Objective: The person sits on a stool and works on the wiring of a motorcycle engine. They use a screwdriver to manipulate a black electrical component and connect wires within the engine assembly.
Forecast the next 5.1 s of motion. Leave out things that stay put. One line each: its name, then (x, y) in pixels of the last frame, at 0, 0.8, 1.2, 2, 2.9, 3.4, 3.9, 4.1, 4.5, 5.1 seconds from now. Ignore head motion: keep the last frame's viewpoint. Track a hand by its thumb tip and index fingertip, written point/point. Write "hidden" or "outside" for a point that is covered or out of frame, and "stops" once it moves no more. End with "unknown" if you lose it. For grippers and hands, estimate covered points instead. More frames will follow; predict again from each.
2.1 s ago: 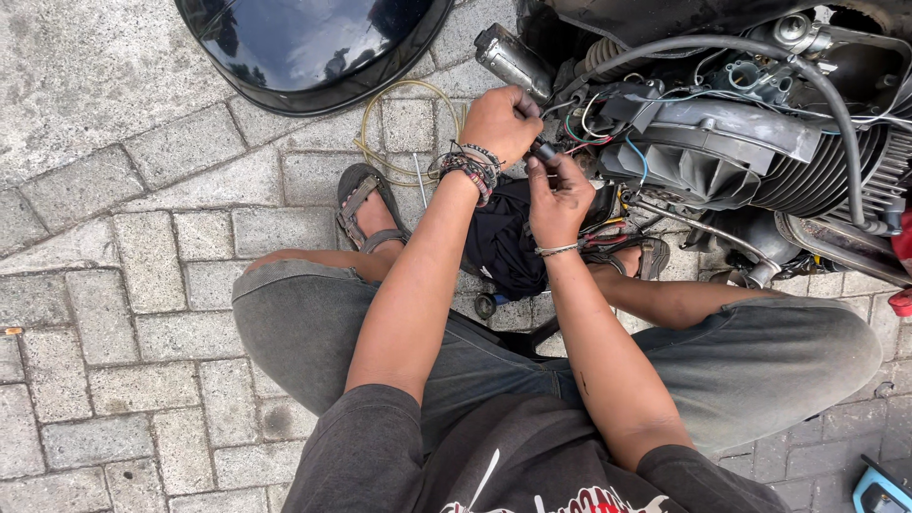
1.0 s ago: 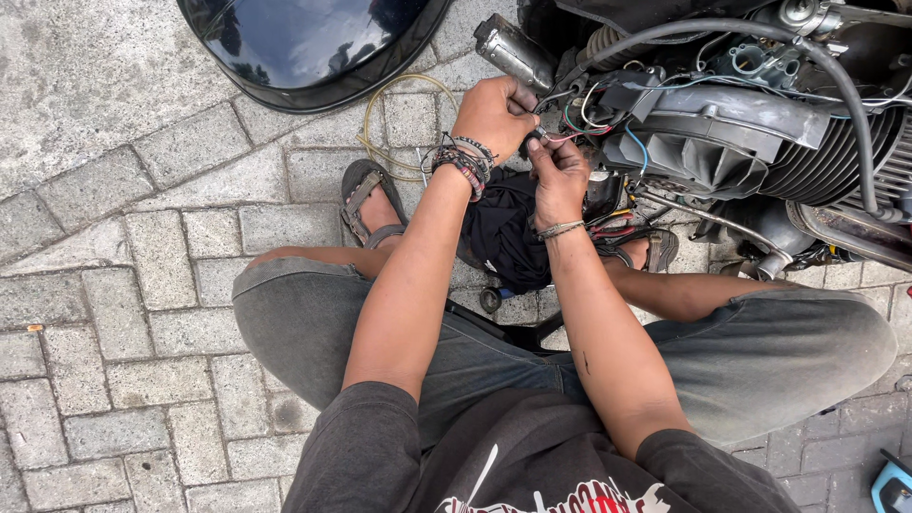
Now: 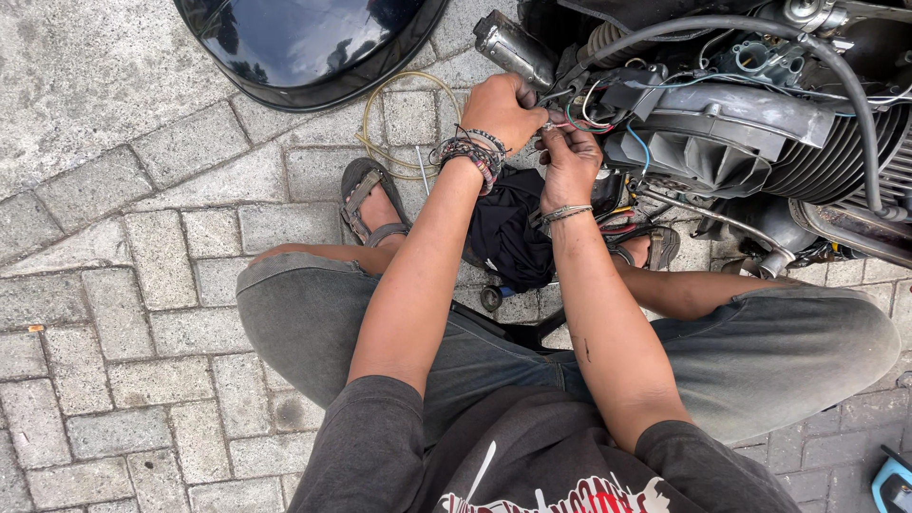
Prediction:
strip of black electrical tape: (547, 125) (552, 113) (554, 115) (552, 127) (538, 143) (532, 144) (531, 137) (535, 131) (542, 121) (553, 114)
left hand: (540, 115)/(529, 115) (539, 114)/(533, 107) (533, 113)/(535, 82) (536, 118)/(538, 90) (536, 125)/(540, 92) (534, 124)/(539, 90) (532, 116)/(533, 84) (531, 116)/(532, 84) (527, 117)/(528, 85) (537, 121)/(539, 77)
right hand: (548, 125)/(552, 123) (556, 134)/(567, 103) (572, 150)/(573, 141) (557, 134)/(556, 131) (533, 168)/(533, 160) (550, 152)/(557, 140) (539, 130)/(541, 130) (538, 130)/(543, 128) (548, 136)/(552, 113) (561, 133)/(569, 120)

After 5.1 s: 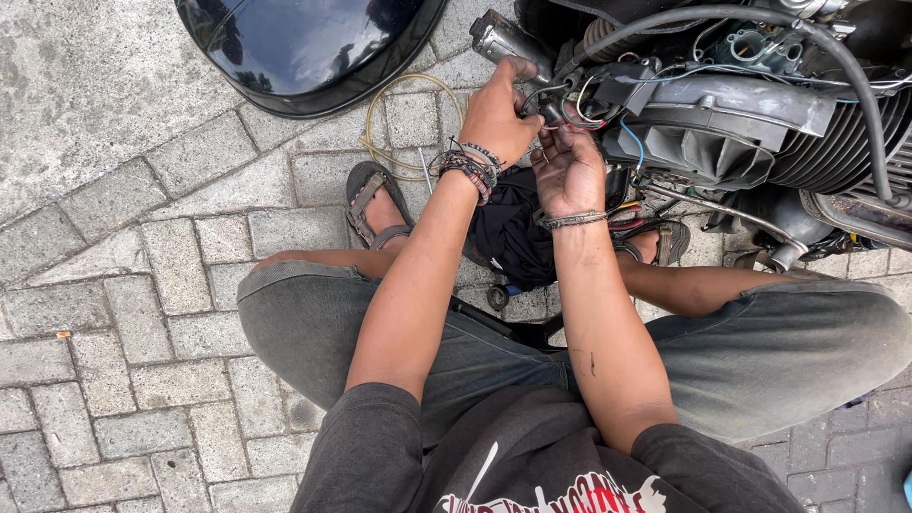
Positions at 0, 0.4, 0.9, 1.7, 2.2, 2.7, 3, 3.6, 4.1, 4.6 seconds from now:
strip of black electrical tape: (551, 113) (553, 114) (546, 128) (543, 136) (533, 146) (528, 146) (521, 147) (542, 116) hidden hidden
left hand: (534, 121)/(534, 76) (536, 120)/(544, 67) (533, 127)/(541, 73) (524, 115)/(525, 75) (522, 113)/(520, 80) (536, 120)/(540, 76) (536, 118)/(537, 74) (531, 113)/(529, 63) (554, 113)/(557, 91) (549, 118)/(572, 103)
right hand: (560, 131)/(568, 117) (559, 152)/(561, 148) (547, 137)/(546, 120) (546, 155)/(550, 145) (534, 169)/(527, 157) (546, 164)/(544, 157) (549, 139)/(529, 143) (560, 114)/(549, 124) (569, 114)/(572, 115) (575, 111)/(577, 113)

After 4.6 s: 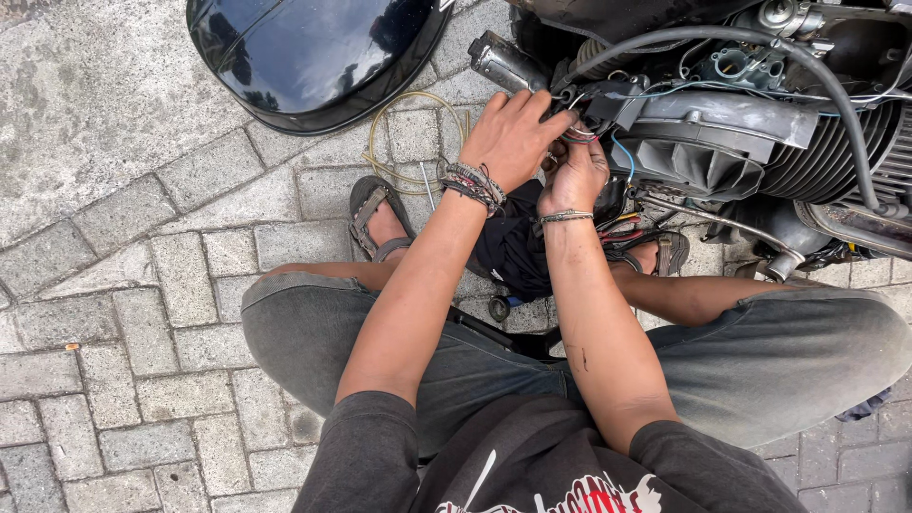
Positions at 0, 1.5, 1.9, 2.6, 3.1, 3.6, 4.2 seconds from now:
left hand: (546, 130)/(567, 116) (570, 117)/(557, 147) (571, 109)/(544, 135) (556, 109)/(536, 137) (547, 123)/(534, 115) (580, 105)/(570, 123) (574, 102)/(539, 118)
right hand: (572, 124)/(573, 125) (577, 141)/(583, 120) (565, 132)/(579, 112) (581, 109)/(568, 119) (588, 118)/(578, 127) stops

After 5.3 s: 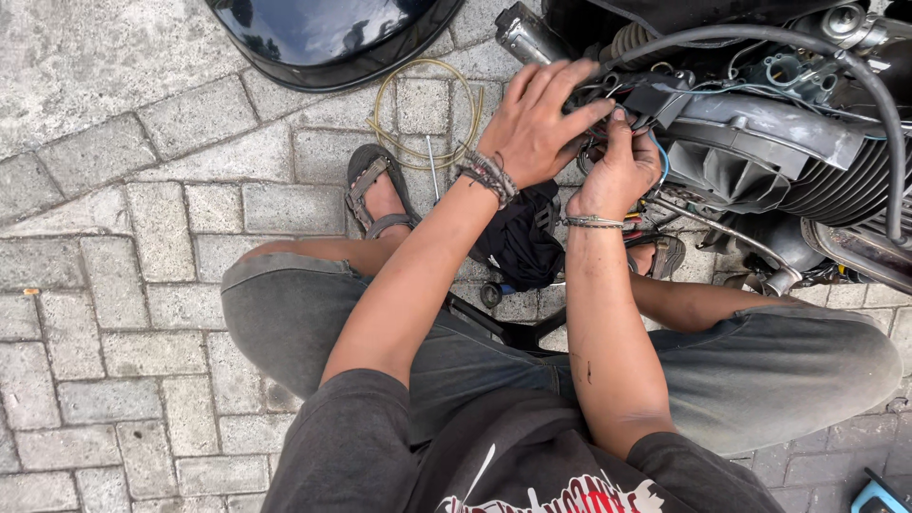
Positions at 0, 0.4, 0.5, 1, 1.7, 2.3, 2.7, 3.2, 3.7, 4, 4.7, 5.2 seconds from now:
bundle of colored wires: (606, 121) (607, 127) (606, 127) (612, 121) (616, 121) (610, 116) (619, 119) (621, 116) (616, 118) (633, 128) (633, 130) (628, 124)
left hand: (579, 129)/(609, 97) (587, 118)/(599, 107) (590, 119)/(597, 104) (596, 100)/(601, 100) (605, 94)/(592, 103) (610, 118)/(626, 105) (619, 128)/(625, 97) (606, 127)/(614, 100) (614, 101)/(621, 102) (605, 105)/(620, 108) (607, 106)/(609, 106) (611, 113)/(609, 105)
right hand: (623, 114)/(616, 117) (624, 116)/(619, 123) (625, 116)/(618, 135) (623, 122)/(623, 123) (626, 135)/(638, 133) (630, 102)/(642, 104) (637, 101)/(649, 96) (641, 95)/(655, 83) (609, 143)/(611, 154) (606, 152)/(606, 164) (604, 135)/(604, 134) (616, 122)/(614, 126)

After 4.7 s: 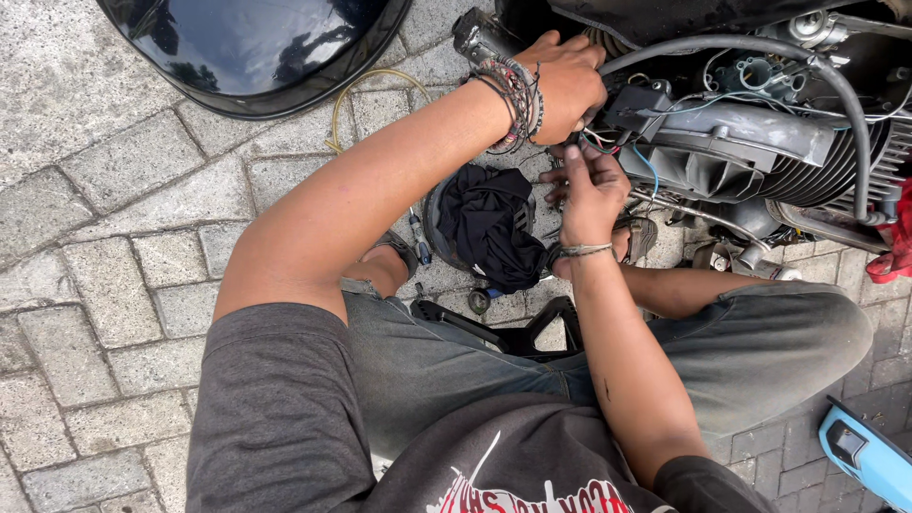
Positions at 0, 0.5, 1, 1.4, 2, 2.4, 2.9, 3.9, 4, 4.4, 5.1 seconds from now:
left hand: (572, 121)/(574, 120) (578, 128)/(574, 119) (577, 124)/(576, 118) (574, 120)/(571, 114) (579, 130)/(580, 123) (577, 126)/(568, 139) (563, 121)/(585, 120) (578, 109)/(569, 119) (575, 111)/(562, 121) (572, 119)/(554, 127) (570, 120)/(556, 102)
right hand: (573, 151)/(572, 148) (581, 133)/(579, 136) (578, 152)/(581, 142) (580, 140)/(590, 134) (589, 140)/(584, 133) (584, 138)/(595, 139) (571, 141)/(592, 136) (578, 139)/(580, 130) (575, 140)/(581, 131) (579, 134)/(584, 132) (579, 125)/(587, 120)

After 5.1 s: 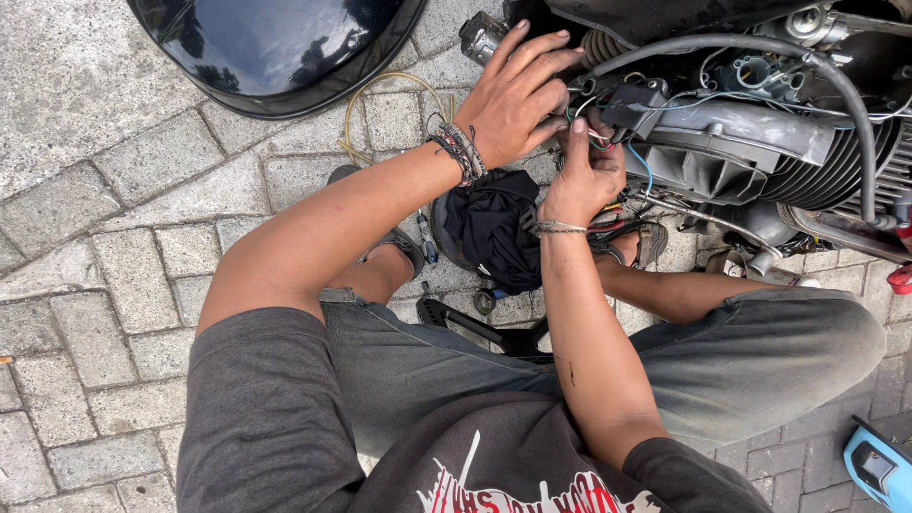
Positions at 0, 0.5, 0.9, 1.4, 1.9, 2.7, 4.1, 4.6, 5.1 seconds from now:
black cloth rag: (494, 229) (494, 229) (494, 229) (503, 242) (530, 235) (452, 218) stops
roll of black electrical tape: (484, 302) (484, 302) (484, 302) (484, 302) (484, 302) hidden (552, 199) (549, 187) (542, 199)
left hand: (571, 119)/(556, 101) (559, 124)/(542, 97) (519, 133)/(501, 103) (460, 202)/(439, 202) (513, 229)/(499, 223) (462, 163)/(443, 154) (570, 224)/(559, 214) (582, 210)/(556, 204) (595, 217)/(570, 163)
right hand: (581, 124)/(590, 119) (586, 118)/(568, 141) (572, 120)/(563, 137) (517, 251)/(519, 246) (564, 215)/(565, 221) (497, 308)/(504, 307) (581, 199)/(576, 189) (595, 179)/(587, 172) (608, 171)/(604, 166)

